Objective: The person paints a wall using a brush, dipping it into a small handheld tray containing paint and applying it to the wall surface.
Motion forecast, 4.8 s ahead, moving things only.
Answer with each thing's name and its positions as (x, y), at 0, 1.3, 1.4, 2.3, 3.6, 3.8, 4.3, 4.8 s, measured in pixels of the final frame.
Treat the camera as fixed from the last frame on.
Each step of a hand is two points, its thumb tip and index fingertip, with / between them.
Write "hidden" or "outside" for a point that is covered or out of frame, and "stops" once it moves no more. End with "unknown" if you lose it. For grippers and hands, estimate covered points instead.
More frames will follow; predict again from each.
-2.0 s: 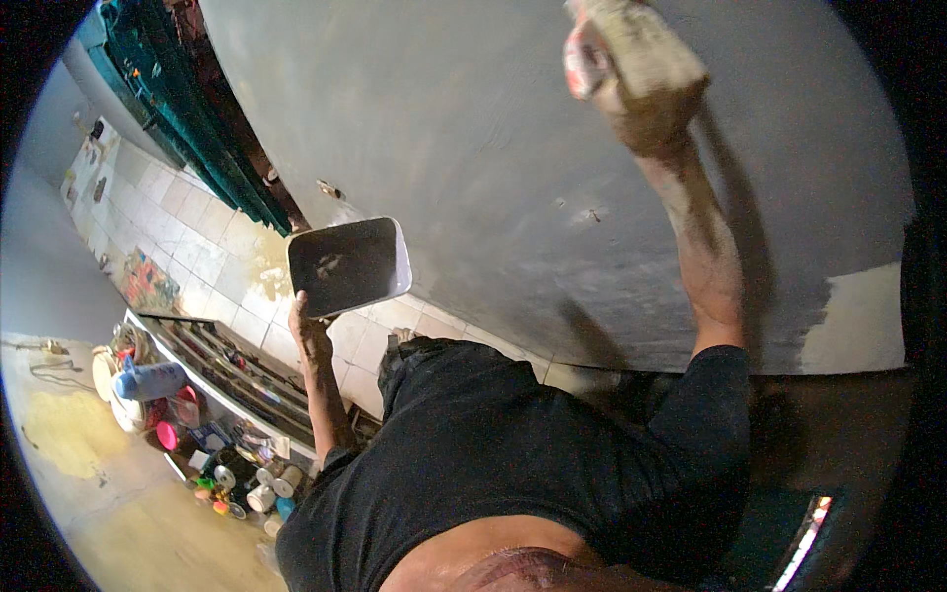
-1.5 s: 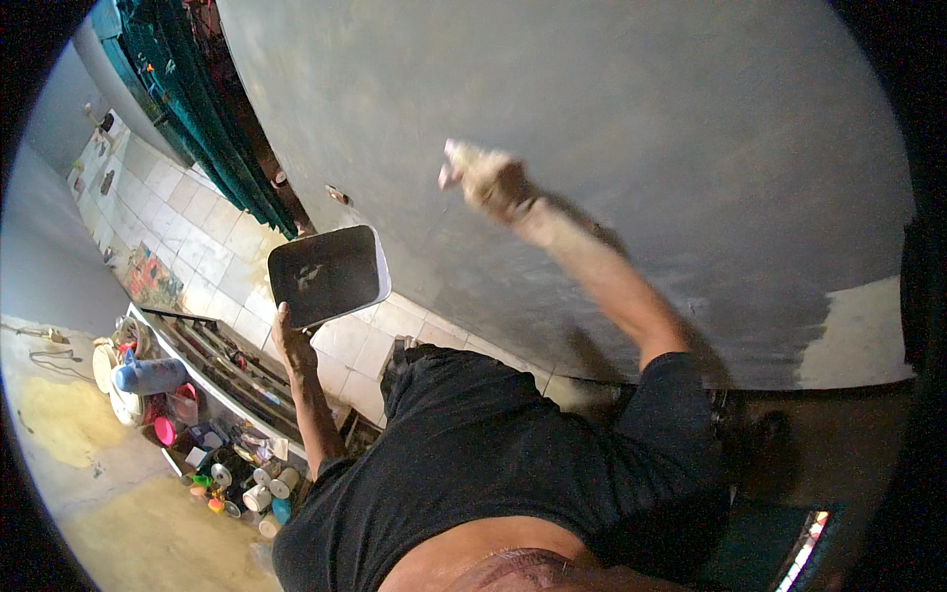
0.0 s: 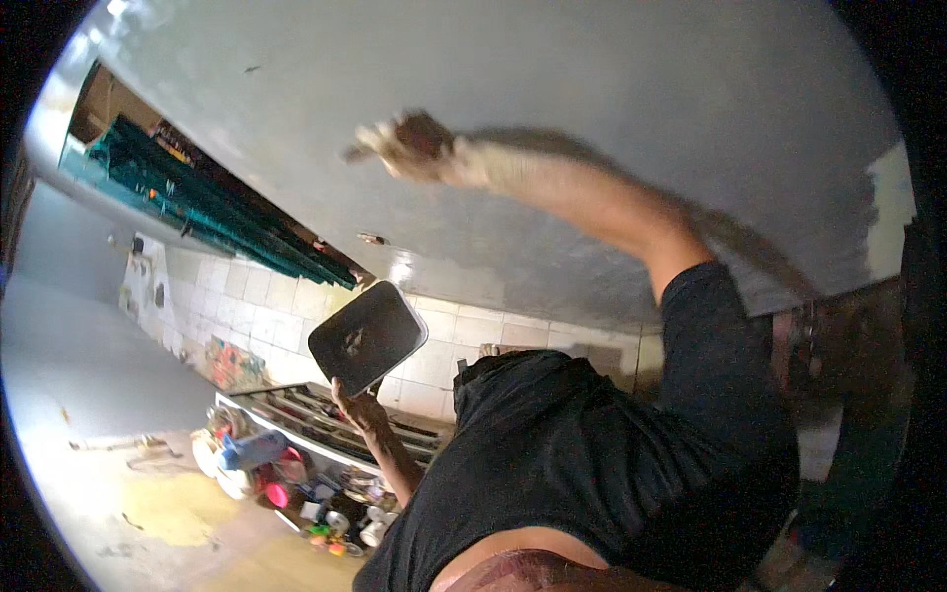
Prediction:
white rectangular paint tray: (368, 339) (435, 262) (450, 258) (617, 306) (611, 284) (610, 287) (601, 274) (593, 269)
orange-handled paintbrush: (367, 145) (598, 118) (617, 154) (678, 297) (679, 302) (677, 296) (789, 287) hidden
left hand: (335, 380)/(340, 357) (381, 277)/(407, 258) (385, 275)/(412, 255) (583, 276)/(586, 275) (565, 255)/(578, 259) (561, 257)/(577, 259) (550, 241)/(565, 241) (541, 242)/(560, 237)
right hand: (397, 177)/(397, 171) (573, 142)/(583, 124) (588, 181)/(599, 160) (670, 300)/(676, 289) (671, 311)/(677, 293) (668, 307)/(676, 290) (787, 293)/(783, 283) unknown

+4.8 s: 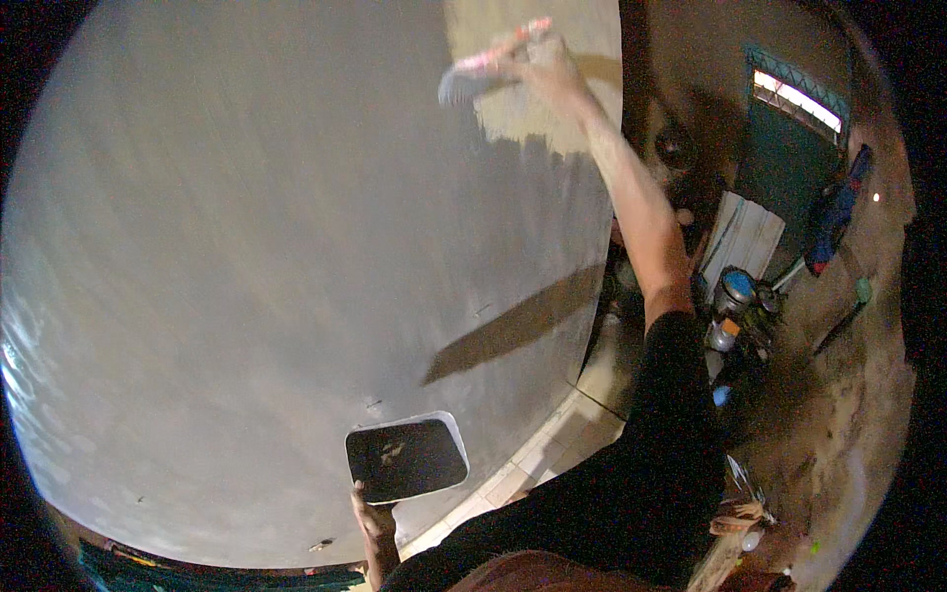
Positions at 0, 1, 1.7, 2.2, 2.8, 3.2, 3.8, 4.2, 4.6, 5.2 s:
white rectangular paint tray: (407, 459) (406, 458) (408, 457) (438, 422) (436, 434) (441, 422) (450, 425) (442, 422) (452, 434) (448, 414)
orange-handled paintbrush: (490, 62) (493, 18) (512, 228) (455, 398) (455, 407) (459, 392) (483, 397) (460, 426) (464, 397) (466, 416)
left hand: (356, 482)/(370, 463) (353, 489)/(370, 469) (359, 482)/(375, 464) (385, 437)/(403, 426) (386, 449)/(405, 438) (386, 438)/(406, 424) (405, 438)/(418, 425) (395, 437)/(412, 427) (398, 440)/(415, 429) (401, 425)/(424, 415)
right hand: (493, 60)/(501, 53) (489, 22)/(496, 13) (513, 242)/(511, 231) (450, 407)/(451, 399) (451, 411)/(447, 404) (454, 402)/(454, 391) (491, 403)/(494, 393) (454, 443)/(456, 433) (461, 407)/(466, 397) (459, 435)/(456, 424)

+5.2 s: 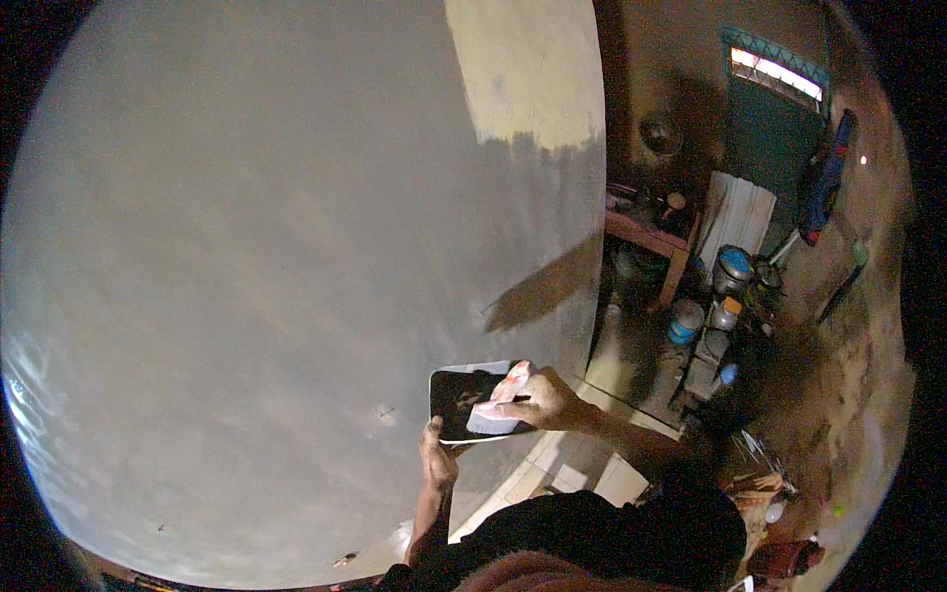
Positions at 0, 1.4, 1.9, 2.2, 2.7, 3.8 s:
orange-handled paintbrush: (502, 397) (542, 210) (508, 29) (524, 73) (544, 142) (521, 88)
left hand: (432, 418)/(452, 408) (429, 427)/(449, 412) (413, 439)/(428, 424) (412, 441)/(428, 425) (416, 442)/(430, 426) (419, 436)/(435, 421)
right hand: (497, 415)/(492, 406) (547, 213)/(545, 213) (516, 24)/(518, 26) outside (542, 139)/(537, 138) (524, 77)/(539, 61)

